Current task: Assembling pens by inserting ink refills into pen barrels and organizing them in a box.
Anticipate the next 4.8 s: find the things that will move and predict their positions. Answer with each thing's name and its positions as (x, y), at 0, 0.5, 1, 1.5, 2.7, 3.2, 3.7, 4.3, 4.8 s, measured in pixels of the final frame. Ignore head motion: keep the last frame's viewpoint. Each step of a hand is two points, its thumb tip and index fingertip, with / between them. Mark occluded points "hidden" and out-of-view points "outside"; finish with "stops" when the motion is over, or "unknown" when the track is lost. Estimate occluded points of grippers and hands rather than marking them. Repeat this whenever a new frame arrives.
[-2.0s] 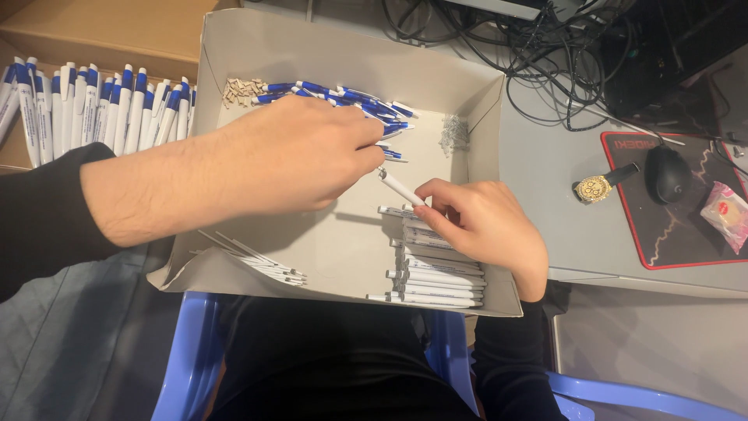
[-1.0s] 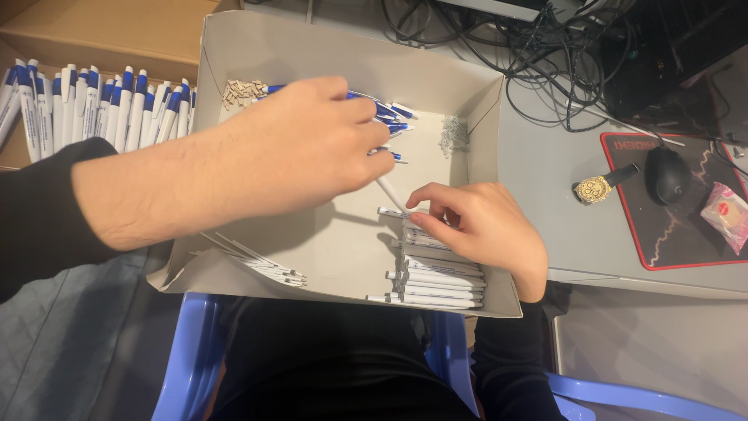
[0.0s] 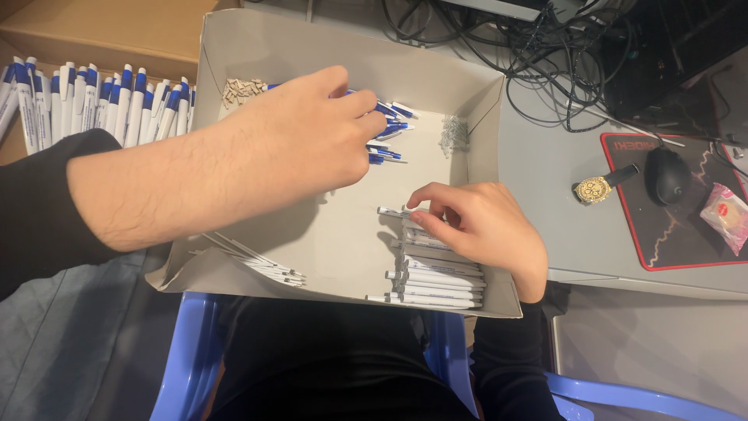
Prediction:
left hand: (313, 147)/(314, 170) (357, 156)/(365, 176) (402, 196)/(415, 191) (240, 65)/(249, 76) (232, 81)/(234, 87) (340, 99)/(330, 103) (437, 186)/(427, 206) (427, 193)/(431, 215) (420, 190)/(418, 224)
right hand: (418, 215)/(416, 212) (415, 218)/(414, 205) (419, 220)/(421, 228) (416, 218)/(416, 227) (418, 218)/(416, 225) (415, 220)/(443, 237) (417, 221)/(424, 232) (418, 221)/(428, 234) (416, 222)/(430, 236)

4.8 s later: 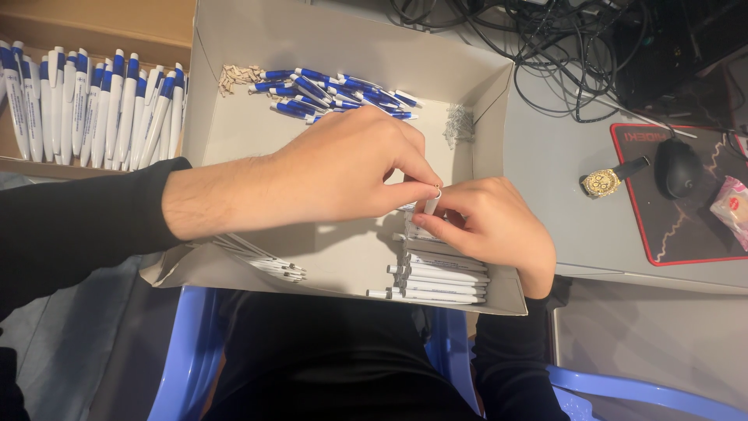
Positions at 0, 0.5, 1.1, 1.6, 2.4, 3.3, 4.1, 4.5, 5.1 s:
white pen barrel: (430, 206) (430, 205) (430, 205) (430, 204) (430, 204) (419, 201) (418, 210) (413, 211) (408, 212)
blue pen cap with white clip: hidden hidden hidden hidden hidden (367, 168) (374, 185) (367, 199) (371, 207)
small beige plastic pen part: (438, 188) (437, 188) (434, 186) (434, 189) (434, 188) (403, 182) hidden hidden hidden
left hand: (423, 186)/(420, 221) (419, 184)/(417, 222) (415, 180)/(419, 213) (379, 134)/(403, 140) (358, 149)/(362, 141) (351, 170)/(362, 157) (357, 183)/(371, 174) (351, 202)/(365, 190) (373, 216)/(392, 205)
right hand: (418, 217)/(432, 232) (419, 218)/(443, 233) (419, 218)/(447, 235) (420, 216)/(435, 230) (426, 212)/(425, 222) (418, 217)/(466, 223) (415, 219)/(461, 230) (416, 220)/(443, 230) (416, 216)/(425, 228)

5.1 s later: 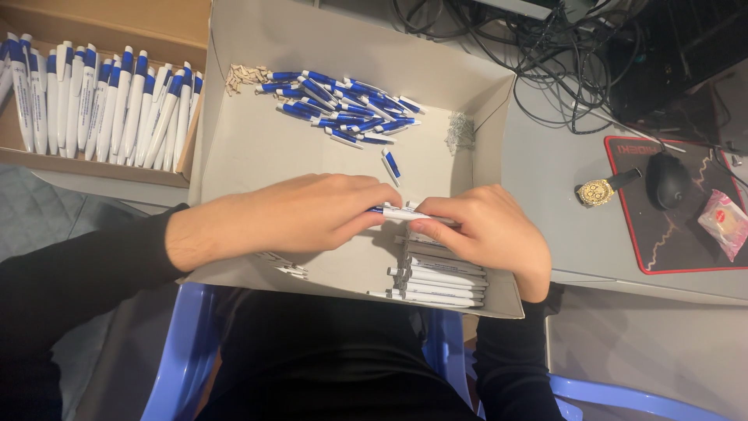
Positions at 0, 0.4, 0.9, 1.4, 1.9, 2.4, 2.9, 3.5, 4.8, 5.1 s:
white pen barrel: (411, 215) (417, 204) (388, 195) (394, 196) (384, 198) (381, 200) (383, 203) (389, 204) stops
blue pen cap with white clip: (376, 209) hidden hidden hidden (328, 190) (329, 195) (330, 197) hidden hidden hidden
left hand: (379, 218)/(396, 208) (369, 195)/(395, 188) (340, 187)/(352, 197) (345, 192)/(349, 208) (349, 206)/(363, 188) (351, 212)/(358, 196) (354, 213)/(356, 199) (351, 200)/(363, 208) (353, 212)/(364, 209) (354, 207)/(366, 209)
right hand: (419, 219)/(427, 232) (422, 219)/(417, 217) (429, 208)/(416, 204) (431, 204)/(416, 200) (427, 205)/(412, 210) (425, 205)/(415, 222) (422, 199)/(434, 236) (427, 210)/(413, 206) (424, 209)/(410, 212) (423, 218)/(419, 208)

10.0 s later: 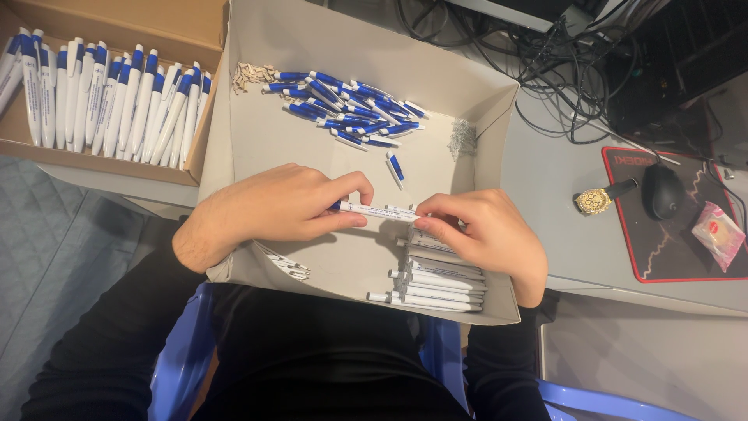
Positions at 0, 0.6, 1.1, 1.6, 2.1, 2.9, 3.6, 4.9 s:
left hand: (359, 223)/(362, 207) (361, 218)/(361, 212) (356, 209)/(369, 211) (358, 221)/(368, 213) (360, 226)/(366, 207) (356, 209)/(371, 210) (361, 224)/(366, 208) (356, 208)/(373, 193)
right hand: (425, 216)/(414, 221) (425, 219)/(413, 220) (425, 229)/(422, 222) (421, 225)/(421, 223) (425, 216)/(422, 232) (422, 229)/(417, 223) (424, 215)/(424, 235) (429, 206)/(441, 240)

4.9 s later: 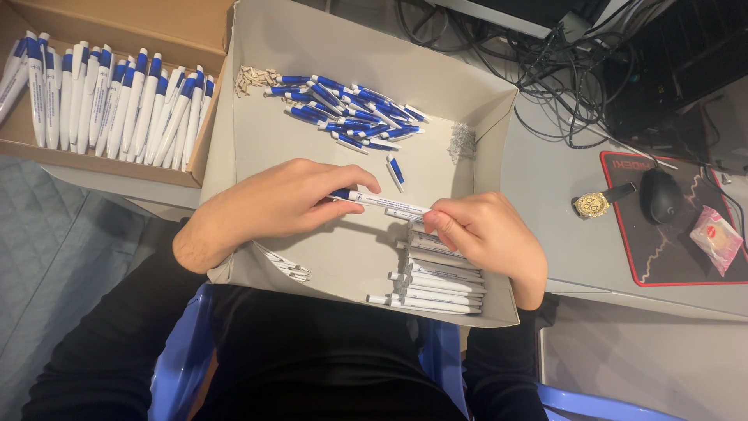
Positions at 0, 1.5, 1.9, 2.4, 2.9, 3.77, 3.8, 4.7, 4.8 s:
white pen barrel: (394, 206) (113, 88) (118, 102) (109, 114) hidden hidden hidden hidden hidden
blue pen cap with white clip: (341, 194) (108, 40) (123, 47) (133, 64) hidden hidden hidden hidden hidden
left hand: (357, 211)/(374, 195) (103, 5)/(103, 50) (138, 53)/(123, 30) (107, 26)/(95, 49) (271, 152)/(286, 149) (262, 257)/(265, 251) (262, 257)/(265, 251) (283, 242)/(269, 239) (287, 241)/(273, 237)
right hand: (429, 209)/(441, 242) (439, 223)/(423, 230) (432, 224)/(420, 233) (432, 224)/(419, 236) (435, 225)/(420, 236) (453, 209)/(436, 210) (455, 206)/(438, 206) (462, 159)/(458, 151) (461, 159)/(457, 149)

